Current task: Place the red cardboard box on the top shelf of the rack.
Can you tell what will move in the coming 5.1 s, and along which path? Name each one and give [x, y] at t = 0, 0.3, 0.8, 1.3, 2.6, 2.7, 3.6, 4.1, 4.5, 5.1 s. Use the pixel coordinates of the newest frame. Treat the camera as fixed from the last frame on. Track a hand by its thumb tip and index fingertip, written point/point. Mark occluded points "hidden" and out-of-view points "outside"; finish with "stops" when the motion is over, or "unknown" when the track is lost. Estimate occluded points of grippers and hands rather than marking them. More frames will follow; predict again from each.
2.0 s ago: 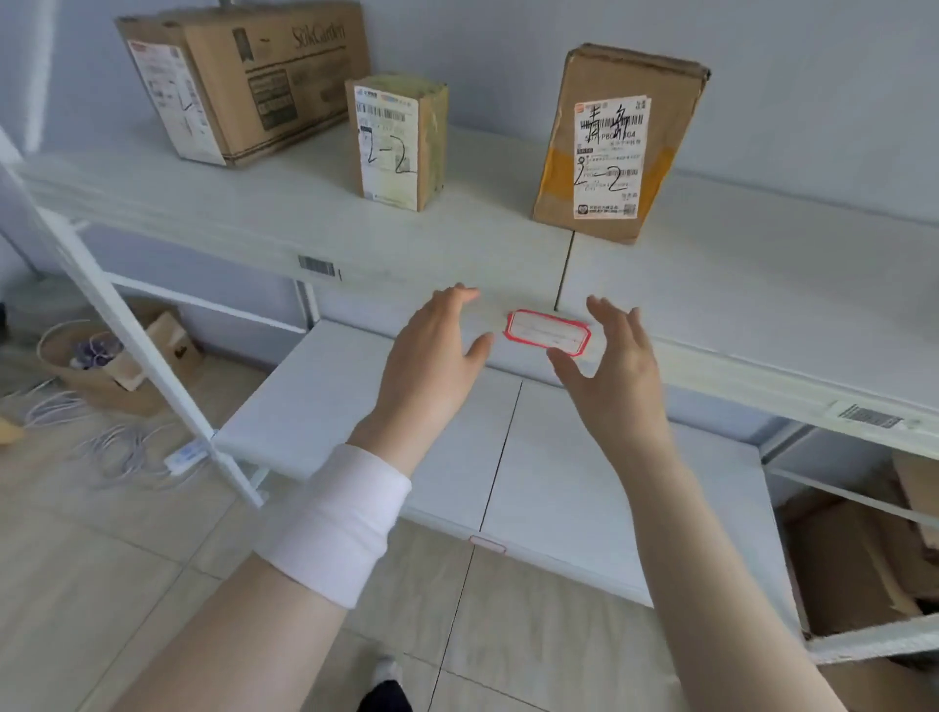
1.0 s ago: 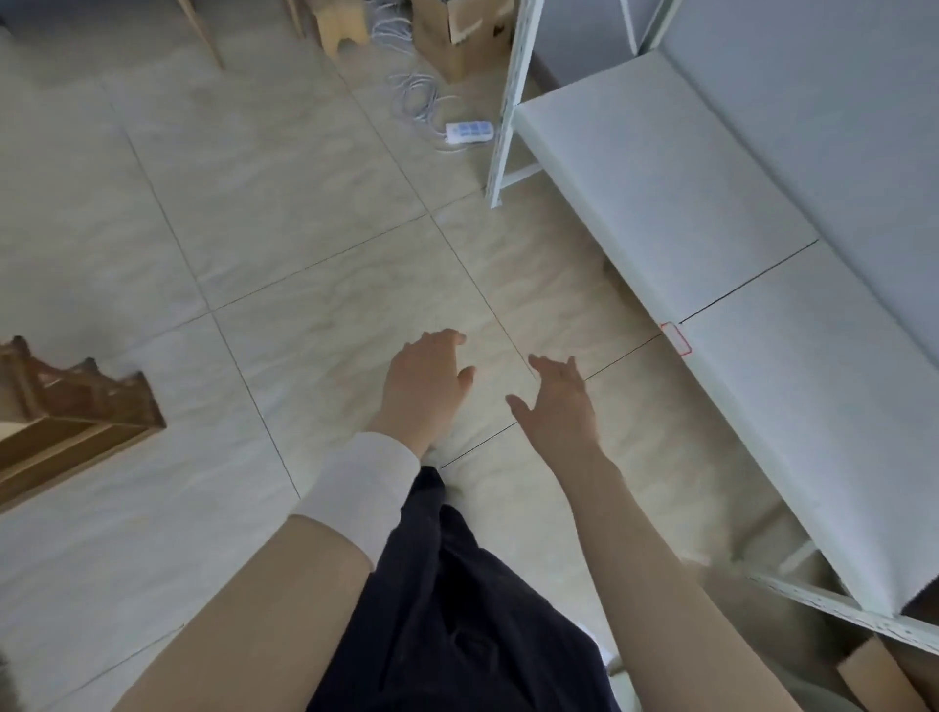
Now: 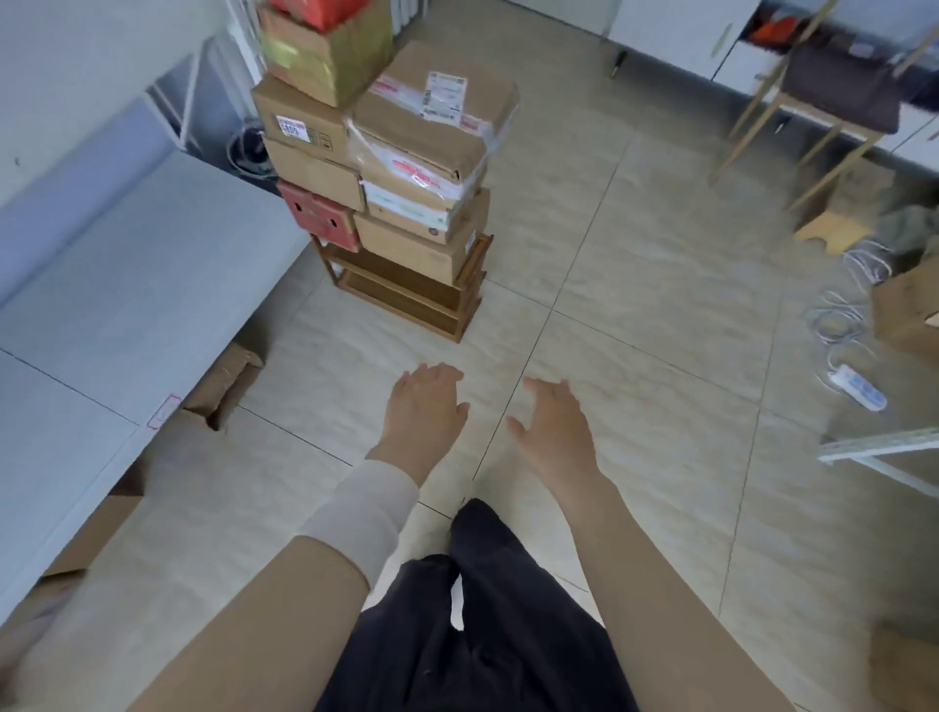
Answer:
red cardboard box: [317, 10] [317, 10] [317, 10] [317, 10] outside outside [708, 109] outside outside outside
left hand: [465, 392]/[458, 360] [460, 293]/[449, 268] [394, 157]/[385, 132] [297, 1]/outside outside outside [671, 40]/[688, 43] outside outside outside
right hand: [510, 411]/[525, 370] [493, 308]/[509, 273] [416, 162]/[432, 133] [323, 19]/[349, 9] outside outside [702, 98]/[739, 131] outside outside unknown

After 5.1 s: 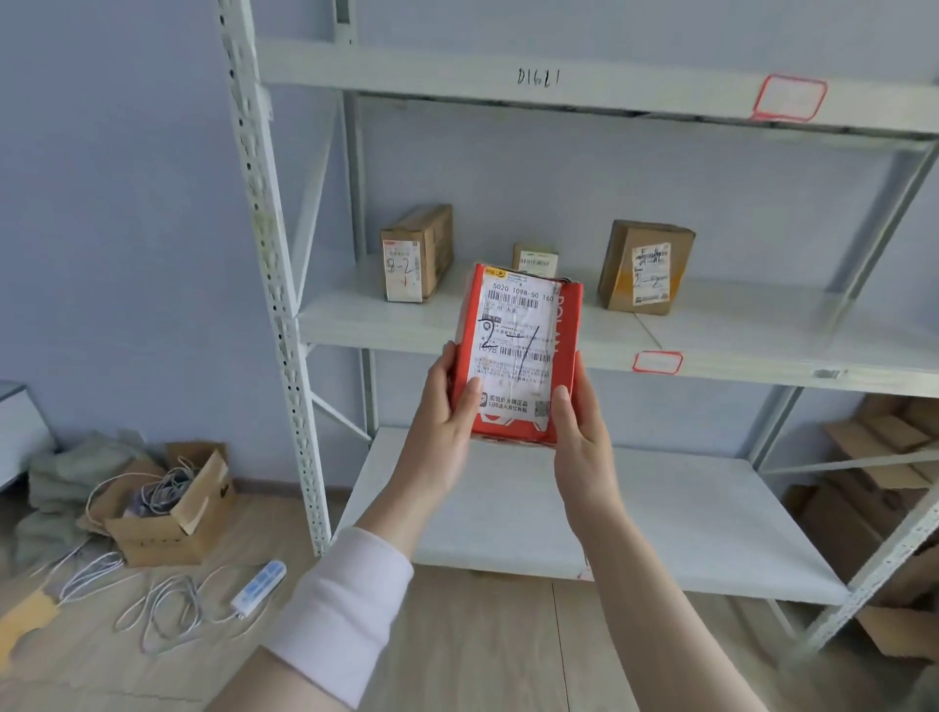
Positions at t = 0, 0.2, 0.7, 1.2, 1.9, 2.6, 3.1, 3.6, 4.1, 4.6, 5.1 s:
red cardboard box: [518, 354] [509, 266] [457, 33] outside outside [451, 14] [456, 20] [456, 20] [452, 16] [470, 3] [470, 3]
left hand: [477, 375]/[464, 334] [474, 289]/[463, 251] [427, 55]/[418, 19] outside [420, 24]/[419, 8] [432, 48]/[434, 40] [439, 53]/[443, 41] [437, 57]/[437, 46] [430, 29]/[414, 4] [456, 43]/[440, 23] [419, 139]/[405, 104]
right hand: [558, 386]/[569, 345] [545, 297]/[566, 257] [495, 63]/[514, 26] outside [459, 32]/[470, 20] [469, 56]/[468, 46] [471, 59]/[473, 50] [465, 58]/[477, 51] [467, 27]/[503, 12] [492, 34]/[511, 13] [450, 134]/[461, 99]

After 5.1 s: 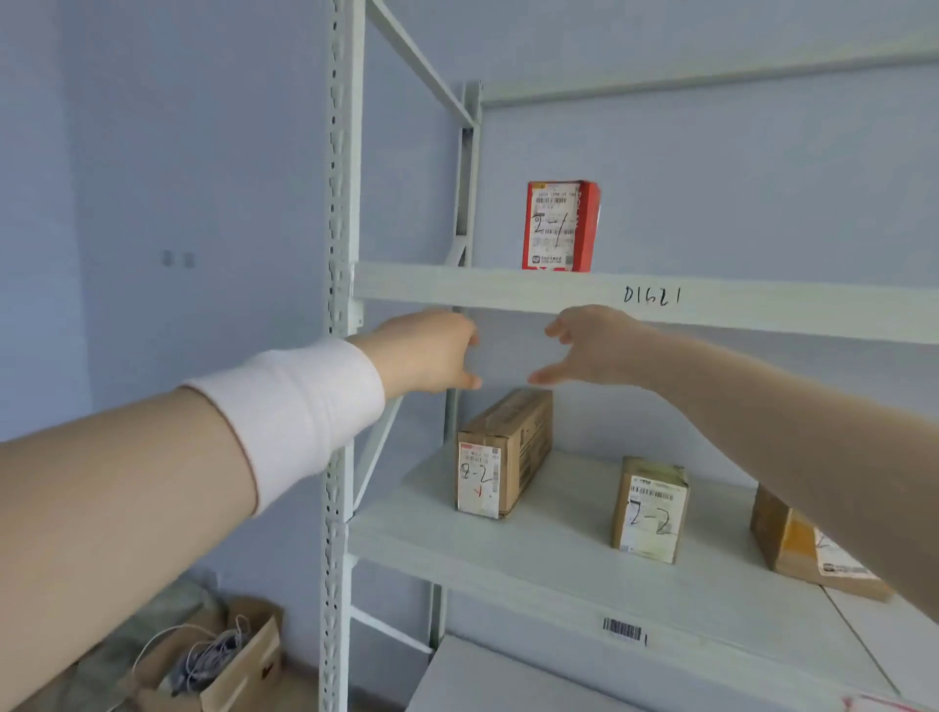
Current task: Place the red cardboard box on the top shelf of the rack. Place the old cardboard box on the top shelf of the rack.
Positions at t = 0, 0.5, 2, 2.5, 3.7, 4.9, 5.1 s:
left hand: [482, 376]/[474, 331] outside/[384, 703] unknown
right hand: [520, 375]/[543, 326] outside unknown

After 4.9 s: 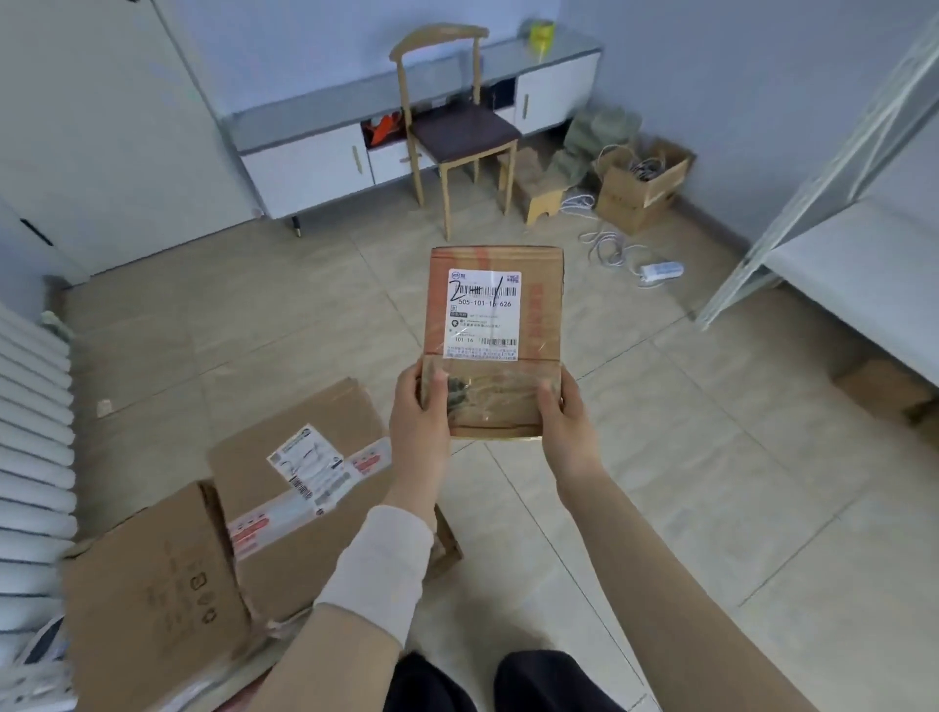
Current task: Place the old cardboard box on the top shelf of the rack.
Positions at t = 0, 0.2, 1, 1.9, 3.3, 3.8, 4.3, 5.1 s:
old brown box with yellowish tape: [493, 342] [680, 314] outside hidden hidden hidden hidden hidden
left hand: [440, 361]/[434, 354] [620, 330]/[608, 322] outside outside outside unknown
right hand: [544, 376]/[541, 352] [724, 360]/[726, 340] outside unknown

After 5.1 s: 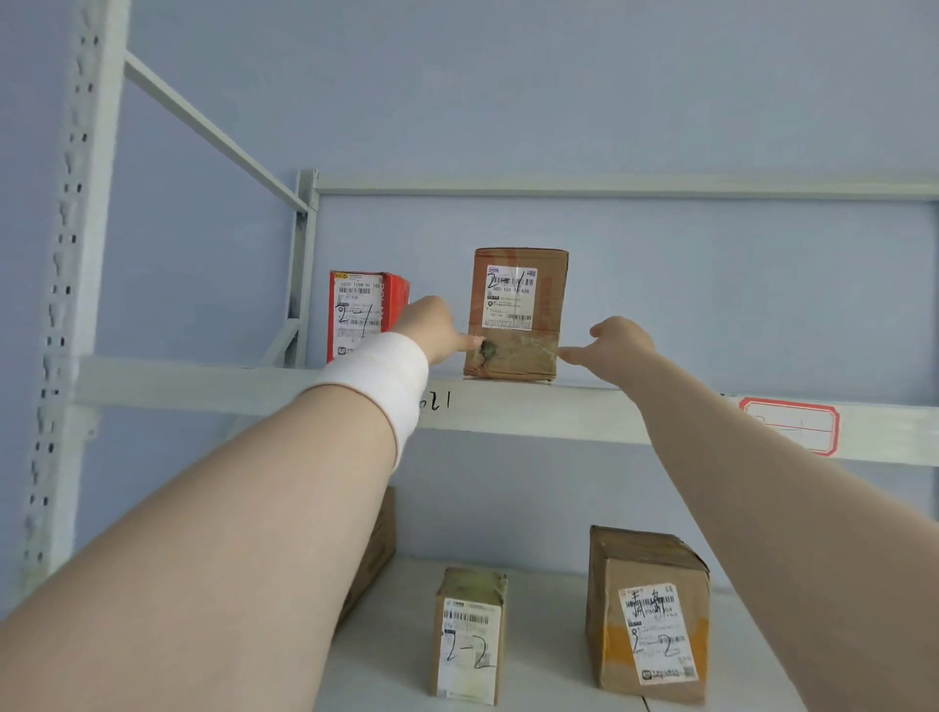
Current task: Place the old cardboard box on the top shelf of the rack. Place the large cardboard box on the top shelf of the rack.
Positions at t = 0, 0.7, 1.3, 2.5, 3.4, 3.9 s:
left hand: [483, 335]/[462, 342] [391, 593]/[382, 530] unknown
right hand: [560, 344]/[592, 340] [487, 600]/[520, 535] unknown

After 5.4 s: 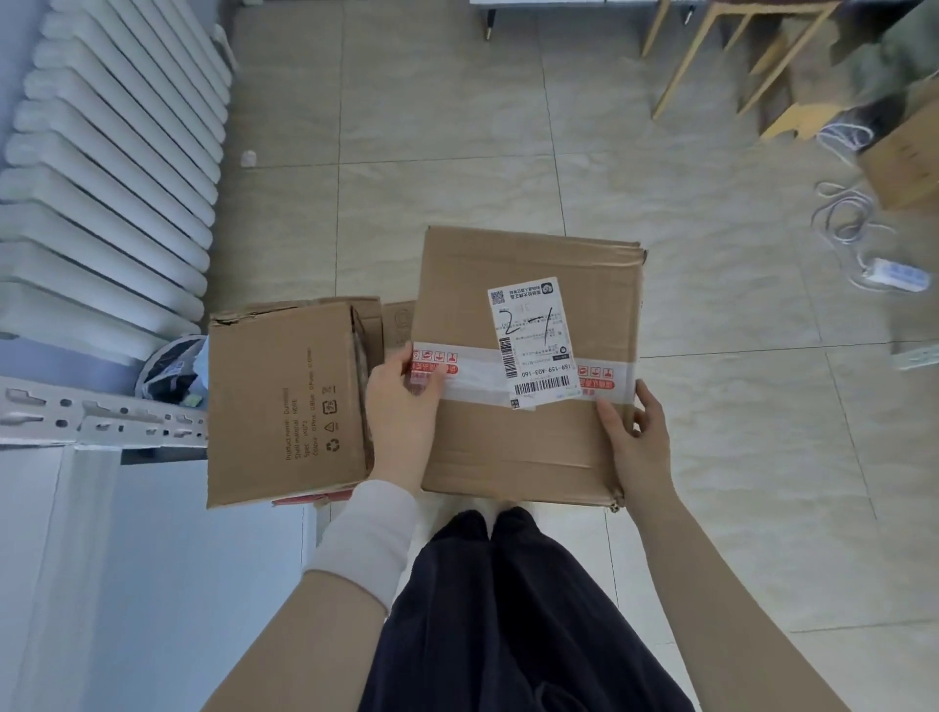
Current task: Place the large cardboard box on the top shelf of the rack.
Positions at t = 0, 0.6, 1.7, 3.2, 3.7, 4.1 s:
large flat cardboard box with white and red tape: [525, 367] [876, 522] outside hidden hidden hidden
left hand: [440, 364]/[412, 342] [803, 477]/[767, 425] outside unknown
right hand: [599, 398]/[632, 377] outside outside unknown

